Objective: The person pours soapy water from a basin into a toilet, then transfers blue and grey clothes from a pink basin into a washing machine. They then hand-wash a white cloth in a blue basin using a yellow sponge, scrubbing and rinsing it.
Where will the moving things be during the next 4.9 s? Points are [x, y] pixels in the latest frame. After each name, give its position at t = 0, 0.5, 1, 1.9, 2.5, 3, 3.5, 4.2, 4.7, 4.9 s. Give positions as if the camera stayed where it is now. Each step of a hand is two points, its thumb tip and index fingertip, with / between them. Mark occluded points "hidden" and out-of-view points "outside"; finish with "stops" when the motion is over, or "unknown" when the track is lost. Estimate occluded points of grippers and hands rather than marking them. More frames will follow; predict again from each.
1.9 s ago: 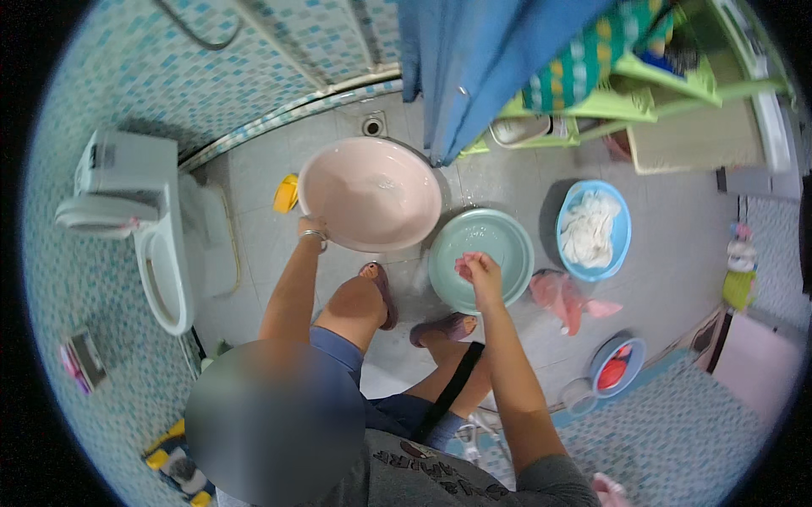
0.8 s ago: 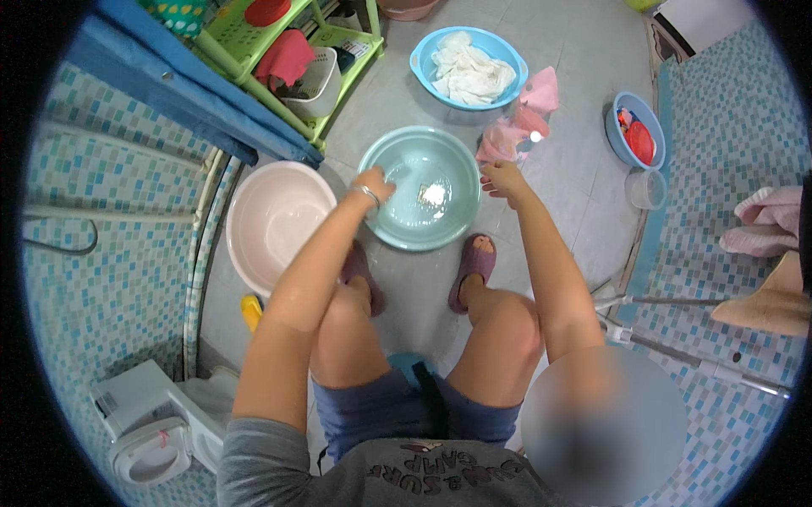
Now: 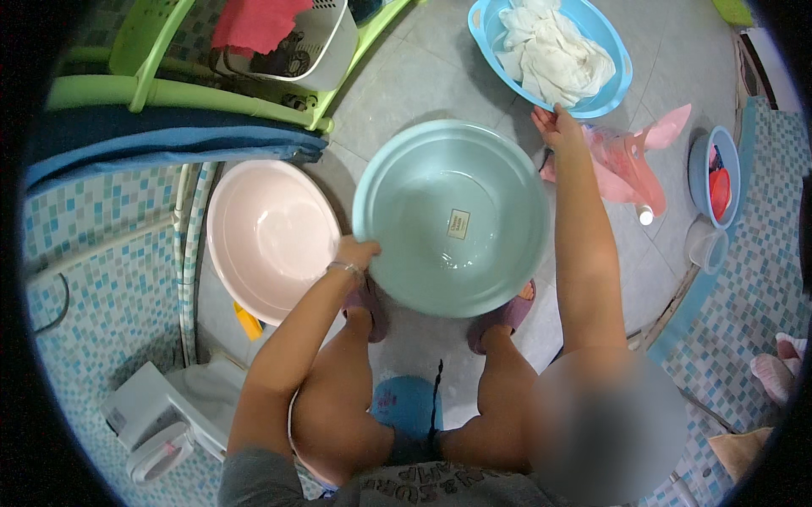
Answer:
mint green plastic basin: [452, 218] [368, 205] [274, 245] stops
blue plastic basin with handles: [551, 53] [533, 95] [471, 191] [440, 249] stops
white cloth garment: [553, 53] [536, 96] [475, 190] [441, 250] [442, 237] [454, 276] [452, 341] [480, 351] [565, 398] [571, 441]
left hand: [377, 247]/[375, 245] [291, 282]/[294, 277] [267, 315]/[269, 319] [374, 279]/[359, 260] [436, 283]/[414, 238] [426, 295]/[424, 272] [424, 391]/[441, 363] [457, 423]/[467, 336] [440, 364]/[443, 305] [377, 414]/[400, 384]
right hand: [556, 102]/[549, 103] [534, 160]/[534, 160] [467, 261]/[467, 260] [463, 294]/[474, 258] [457, 278]/[460, 253] [496, 290]/[490, 274] [509, 362]/[511, 309] [484, 356]/[503, 320] outside unknown

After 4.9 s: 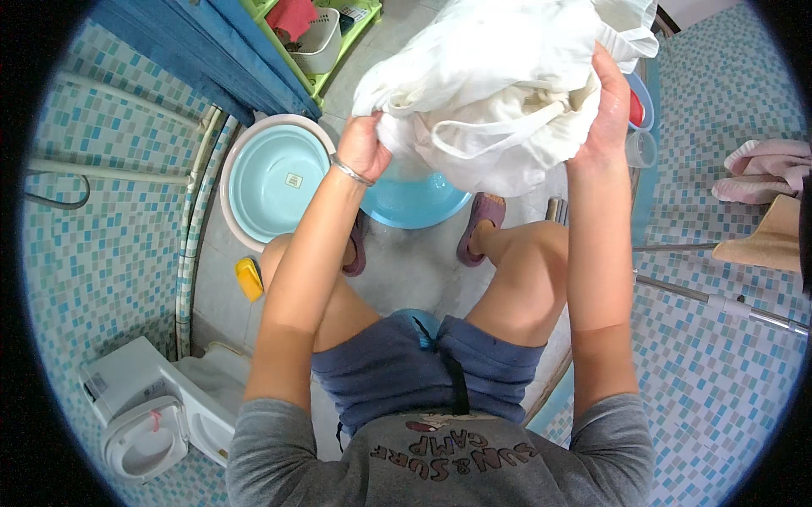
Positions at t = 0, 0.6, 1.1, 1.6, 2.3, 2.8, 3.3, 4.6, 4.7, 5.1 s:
white cloth garment: [495, 89] [413, 157] [411, 157] [412, 164] [421, 155] [411, 158] [410, 160] [416, 152] [413, 152] [411, 159]
left hand: [389, 99]/[399, 79] [404, 189]/[396, 160] [418, 187]/[399, 166] [408, 160]/[401, 152] [397, 175]/[391, 137] [413, 200]/[398, 171] [412, 195]/[401, 177] [408, 198]/[390, 155] [408, 192]/[394, 152] [407, 187]/[398, 160]
right hand: [588, 46]/[548, 24] [434, 168]/[445, 136] [420, 173]/[419, 146] [423, 142]/[430, 138] [453, 151]/[463, 135] [409, 192]/[412, 166] [410, 188]/[413, 165] [427, 187]/[429, 159] [415, 189]/[415, 157] [409, 192]/[410, 166]

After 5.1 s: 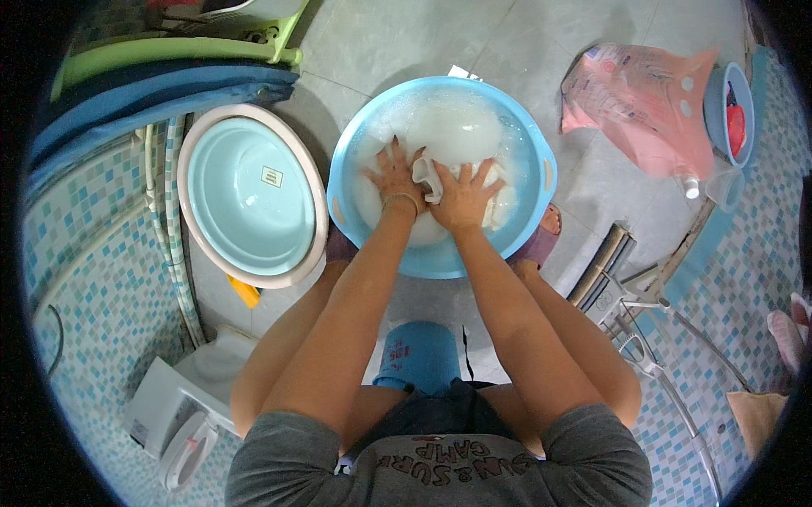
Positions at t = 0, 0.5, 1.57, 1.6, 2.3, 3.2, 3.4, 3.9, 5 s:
white cloth garment: [440, 165] [438, 168] [429, 159] [429, 159] [429, 159] [442, 171] [455, 175] [443, 176] [444, 345]
yellow soap bar: [244, 293] [244, 293] [246, 280] [246, 279] [195, 285] [646, 364] [643, 363] [635, 372] [551, 450]
left hand: [431, 196]/[421, 149] [420, 190]/[419, 157] [264, 278]/[253, 281] [265, 277]/[252, 280] [225, 272]/[202, 263] [427, 157]/[415, 137] [439, 167]/[427, 147] [385, 184]/[389, 171] [382, 336]/[398, 329]
right hand: [434, 206]/[438, 165] [438, 185]/[450, 173] [255, 231]/[260, 219] [258, 229]/[262, 217] [246, 247]/[261, 220] [633, 347]/[642, 310] [622, 342]/[628, 307] [599, 328]/[604, 309] [498, 414]/[507, 365]

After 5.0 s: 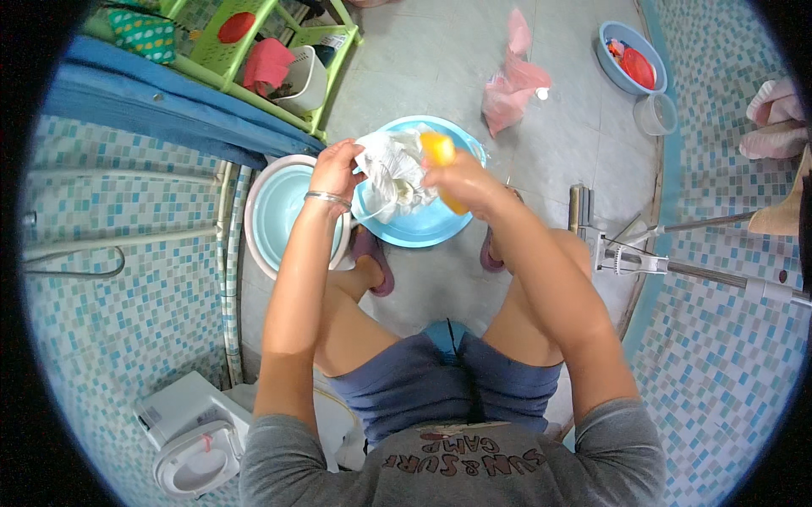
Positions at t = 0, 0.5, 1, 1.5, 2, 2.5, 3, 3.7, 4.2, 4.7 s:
white cloth garment: [393, 172] [374, 167] [421, 157] [404, 144] [380, 165] [373, 148] [356, 160] [391, 150] [404, 173] [405, 180]
yellow soap bar: [443, 167] [428, 164] [489, 131] [499, 119] [446, 145] [374, 163] [424, 163] [433, 144] [420, 140] [444, 142]
left hand: [360, 146]/[366, 146] [337, 133]/[341, 138] [385, 190]/[371, 158] [350, 146]/[381, 143] [337, 142]/[364, 131] [343, 146]/[385, 140] [291, 140]/[333, 124] [419, 191]/[418, 154] [403, 187]/[413, 176] [390, 187]/[409, 162]
right hand: [421, 184]/[424, 170] [421, 162]/[408, 151] [517, 119]/[481, 80] [498, 99]/[487, 90] [414, 131]/[433, 142] [349, 162]/[384, 141] [411, 139]/[410, 147] [424, 130]/[417, 130] [395, 135]/[415, 141] [424, 134]/[424, 133]

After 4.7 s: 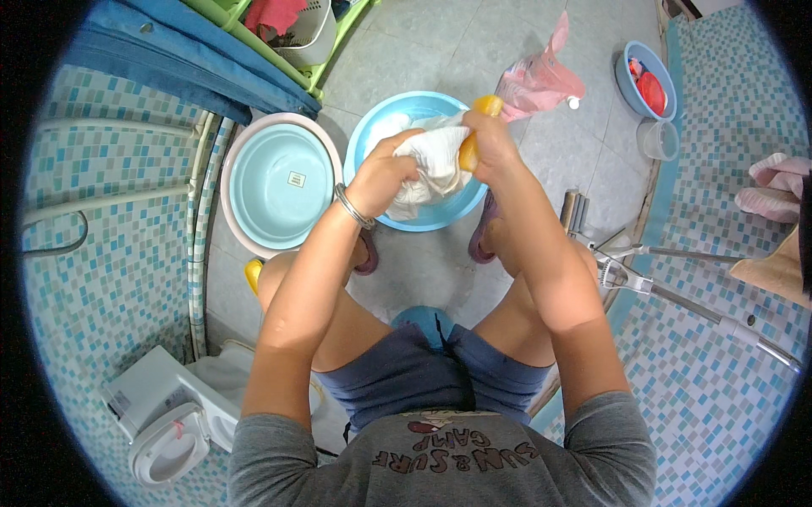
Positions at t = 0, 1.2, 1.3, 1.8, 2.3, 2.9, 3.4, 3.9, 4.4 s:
white cloth garment: [429, 165] [427, 173] [424, 166] [386, 158] [403, 158] [437, 171] [395, 154] [429, 161] [380, 138]
yellow soap bar: [478, 132] [459, 135] [475, 134] [441, 160] [484, 128] [475, 130] [416, 134] [490, 112] [434, 162]
left hand: [418, 173]/[442, 148] [425, 161]/[438, 149] [407, 164]/[422, 144] [339, 128]/[360, 110] [378, 159]/[371, 119] [446, 175]/[445, 158] [438, 185]/[450, 161] [412, 156]/[427, 128] [355, 125]/[376, 100]
right hand: [458, 118]/[458, 117] [441, 130]/[441, 139] [456, 133]/[458, 131] [419, 172]/[422, 150] [465, 130]/[466, 118] [447, 124]/[453, 118] [392, 145]/[441, 116] [463, 96]/[481, 104] [410, 166]/[412, 147]

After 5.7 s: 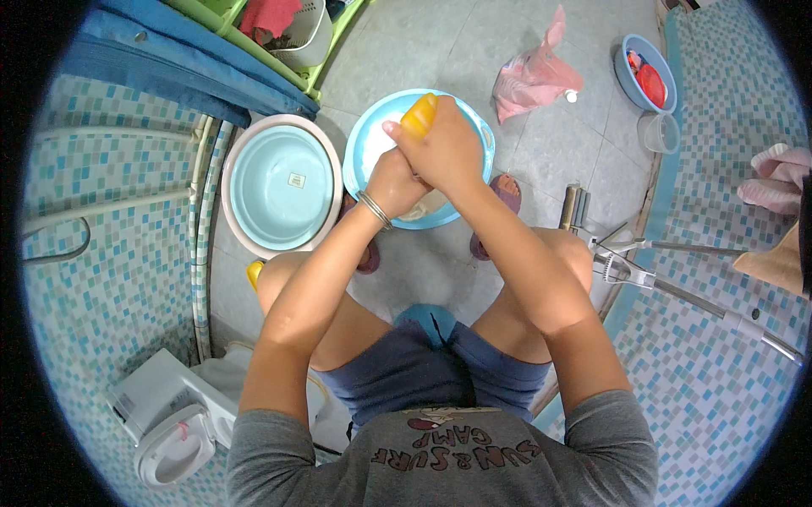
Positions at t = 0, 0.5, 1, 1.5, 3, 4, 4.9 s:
white cloth garment: [421, 198] [376, 150] [368, 150] [375, 127] [408, 196] [395, 185] [410, 168]
yellow soap bar: [419, 119] [484, 124] [455, 142] [412, 184] [432, 120] [419, 138] [437, 140]
left hand: [438, 178]/[433, 149] [339, 132]/[348, 98] [328, 124]/[343, 101] [362, 109]/[363, 86] [376, 151]/[415, 126] [380, 127]/[407, 125] [400, 118]/[401, 106]
right hand: [390, 133]/[430, 114] [458, 99]/[463, 105] [422, 136]/[436, 129] [395, 198]/[398, 173] [401, 110]/[434, 113] [386, 130]/[417, 134] [418, 108]/[413, 112]

